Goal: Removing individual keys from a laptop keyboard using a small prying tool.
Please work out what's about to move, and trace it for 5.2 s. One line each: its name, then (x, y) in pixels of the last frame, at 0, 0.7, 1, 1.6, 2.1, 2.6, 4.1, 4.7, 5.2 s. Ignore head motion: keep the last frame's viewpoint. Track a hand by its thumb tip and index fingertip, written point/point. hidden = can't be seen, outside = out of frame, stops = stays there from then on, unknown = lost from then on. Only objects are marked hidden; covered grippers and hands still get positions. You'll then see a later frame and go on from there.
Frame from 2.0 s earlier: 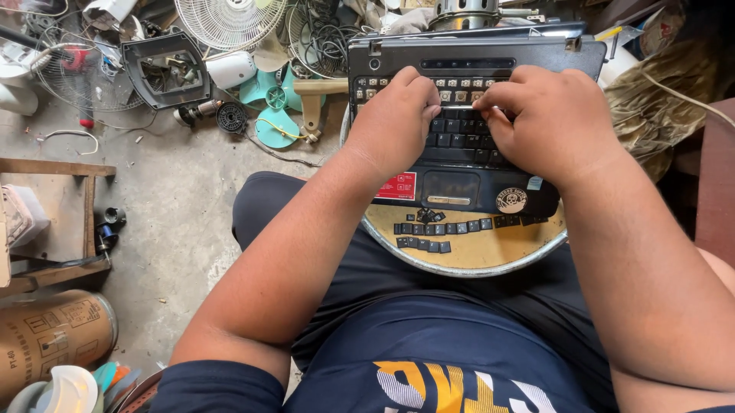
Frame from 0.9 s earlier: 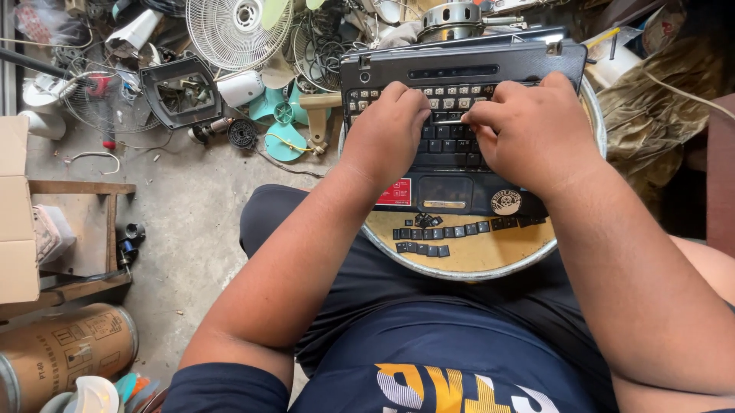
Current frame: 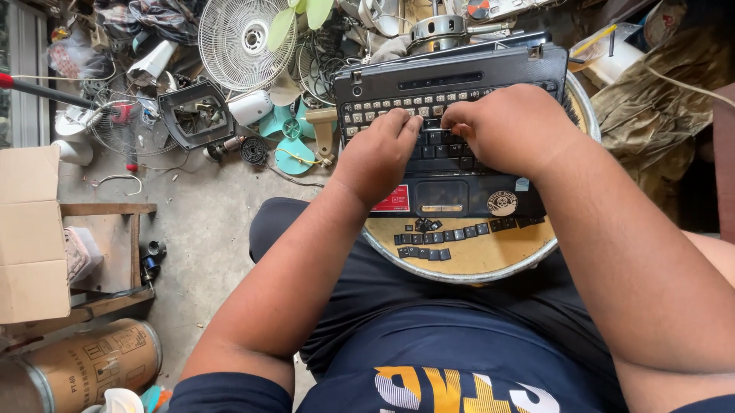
thin metal prying tool: (436, 130) (431, 131) (443, 135) (460, 204) (452, 219) (427, 230) (470, 174) (451, 122) (442, 128)
black keycap: hidden hidden hidden (454, 231) (443, 244) (437, 242) (434, 254) stops
left hand: (405, 136)/(414, 116) (398, 128)/(405, 114) (393, 137)/(399, 129) (410, 202)/(416, 186) (391, 179)/(391, 152) (389, 173)/(391, 148) (422, 123)/(418, 112) (424, 132)/(414, 109) (420, 135)/(412, 108)
right hand: (465, 127)/(456, 122) (457, 134)/(454, 127) (465, 142)/(465, 138) (466, 234)/(464, 231) (459, 240)/(465, 239) (434, 251)/(435, 234) (487, 188)/(481, 175) (478, 129)/(471, 126) (472, 139)/(466, 132)

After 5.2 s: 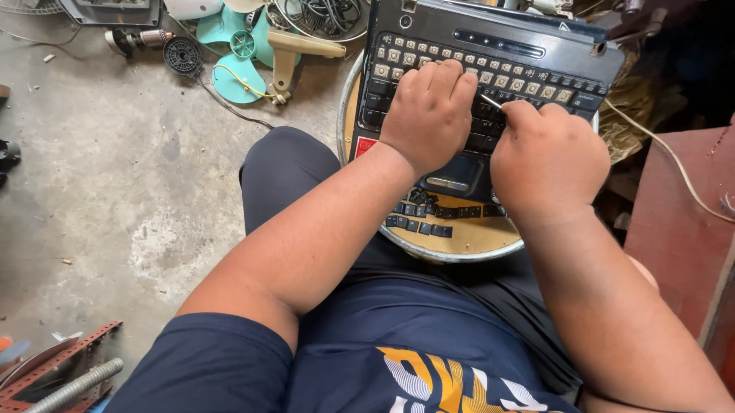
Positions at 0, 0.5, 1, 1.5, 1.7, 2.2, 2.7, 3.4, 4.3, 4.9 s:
thin metal prying tool: (494, 103) (493, 97) (490, 103) hidden hidden hidden hidden (495, 236) (522, 144) (499, 107)
black keycap: hidden hidden hidden hidden hidden (477, 99) (467, 221) (460, 229) stops
left hand: (462, 105)/(469, 73) (461, 106)/(466, 74) (461, 109)/(466, 86) (461, 101)/(466, 83) (467, 99)/(466, 82) (471, 103)/(473, 73) (470, 110)/(474, 91) (471, 109)/(474, 95) (474, 107)/(479, 80) (472, 103)/(482, 81)
right hand: (523, 122)/(517, 114) (529, 100)/(520, 96) (521, 107)/(512, 102) (517, 118)/(478, 85) (513, 121)/(480, 88) (518, 130)/(483, 96) (509, 245)/(476, 216) (505, 253)/(474, 218) (559, 168)/(538, 147) (539, 135)/(516, 103)

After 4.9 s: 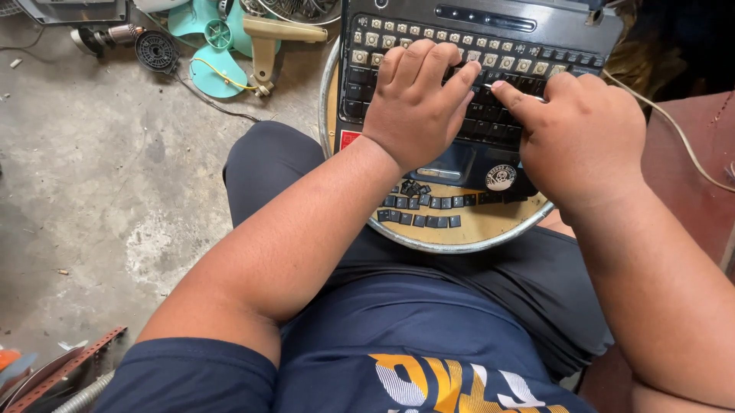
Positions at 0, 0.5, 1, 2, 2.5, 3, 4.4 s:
thin metal prying tool: (490, 87) hidden hidden (505, 220) (506, 215) (519, 96) (475, 58)
black keycap: hidden hidden (478, 98) (465, 213) (471, 216) stops
left hand: (462, 85)/(471, 60) (461, 86)/(469, 64) (462, 90)/(465, 59) (465, 82)/(464, 64) (467, 85)/(459, 64) (465, 89)/(461, 63) (433, 86)/(445, 67)
right hand: (534, 115)/(509, 81) (523, 106)/(493, 80) (534, 130)/(492, 99) (524, 236)/(475, 209) (549, 240)/(514, 199) (511, 117)/(514, 95) (482, 77)/(484, 69)

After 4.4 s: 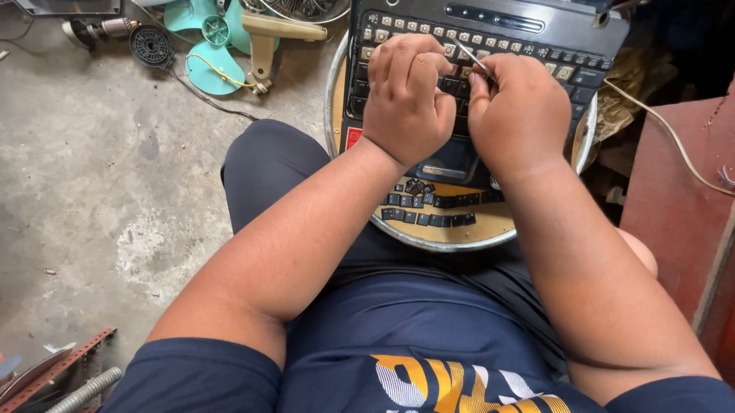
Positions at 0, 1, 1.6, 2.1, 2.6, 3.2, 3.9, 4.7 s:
thin metal prying tool: (474, 60) (575, 135) (565, 139) (563, 144) (555, 144) (557, 146) (545, 155) (515, 103)
left hand: (433, 87)/(445, 68) (438, 159)/(434, 93) (462, 140)/(457, 73) (468, 144)/(467, 82) (477, 160)/(476, 100) (465, 153)/(463, 94) (479, 143)/(490, 96) (483, 98)/(491, 78)
right hand: (481, 78)/(484, 71) (574, 140)/(560, 148) (546, 148)/(540, 156) (543, 153)/(537, 160) (536, 155)/(531, 160) (538, 153)/(533, 159) (559, 142)/(531, 153) (537, 105)/(553, 113)

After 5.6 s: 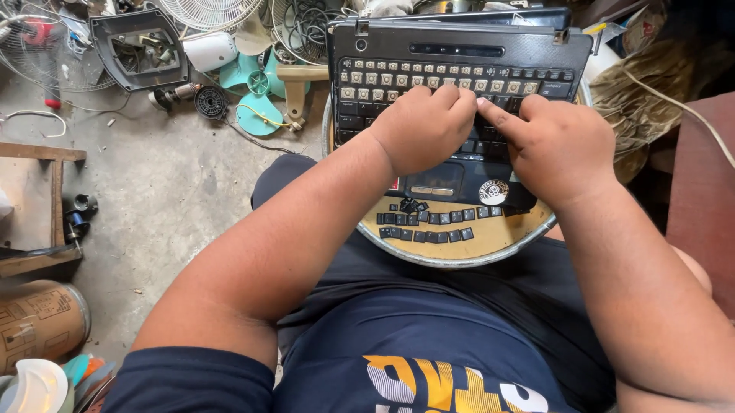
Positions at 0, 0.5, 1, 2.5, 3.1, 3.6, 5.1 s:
thin metal prying tool: hidden hidden hidden (493, 156) (462, 220) (453, 216) (461, 228)
black keycap: (467, 234) (467, 234) (467, 234) (467, 234) (458, 240) (447, 238) hidden
left hand: (454, 117)/(461, 109) (455, 115)/(464, 103) (459, 106)/(460, 95) (461, 112)/(468, 93) (442, 150)/(456, 117) (433, 153)/(450, 123) (431, 150)/(445, 124)
right hand: (520, 130)/(488, 102) (516, 127)/(486, 97) (507, 131)/(474, 98) (497, 174)/(495, 162) (471, 240)/(471, 222) (469, 229)/(461, 216) (466, 239)/(465, 221)

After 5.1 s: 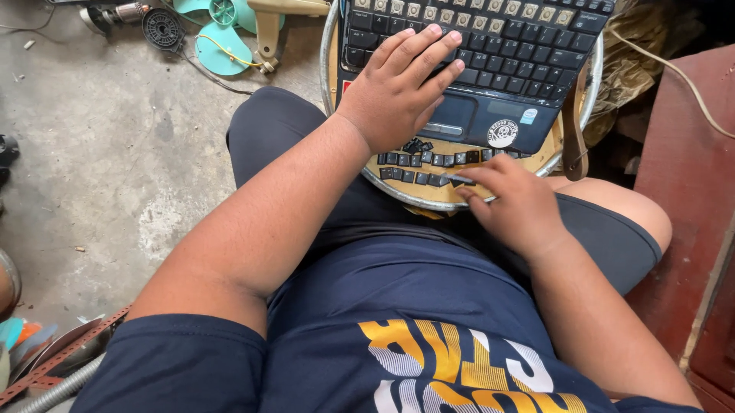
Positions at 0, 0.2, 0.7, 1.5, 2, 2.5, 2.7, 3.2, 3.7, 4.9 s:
thin metal prying tool: (462, 179) (433, 185) (436, 179) (408, 180) (409, 177) (406, 176) (404, 177) (429, 178) (407, 176) (437, 174)
left hand: (440, 93)/(458, 63) (426, 107)/(437, 95) (390, 176)/(383, 168) (388, 179)/(377, 167) (387, 174)/(379, 163) (384, 174)/(377, 166) (384, 172)/(378, 164) (384, 169)/(373, 157) (380, 163)/(372, 153) (406, 174)/(400, 172)
right hand: (466, 190)/(465, 172) (440, 195)/(441, 174) (442, 192)/(442, 175) (416, 190)/(417, 175) (415, 187)/(418, 170) (412, 186)/(416, 172) (408, 187)/(410, 170) (427, 189)/(430, 170) (417, 184)/(416, 168) (442, 186)/(444, 170)

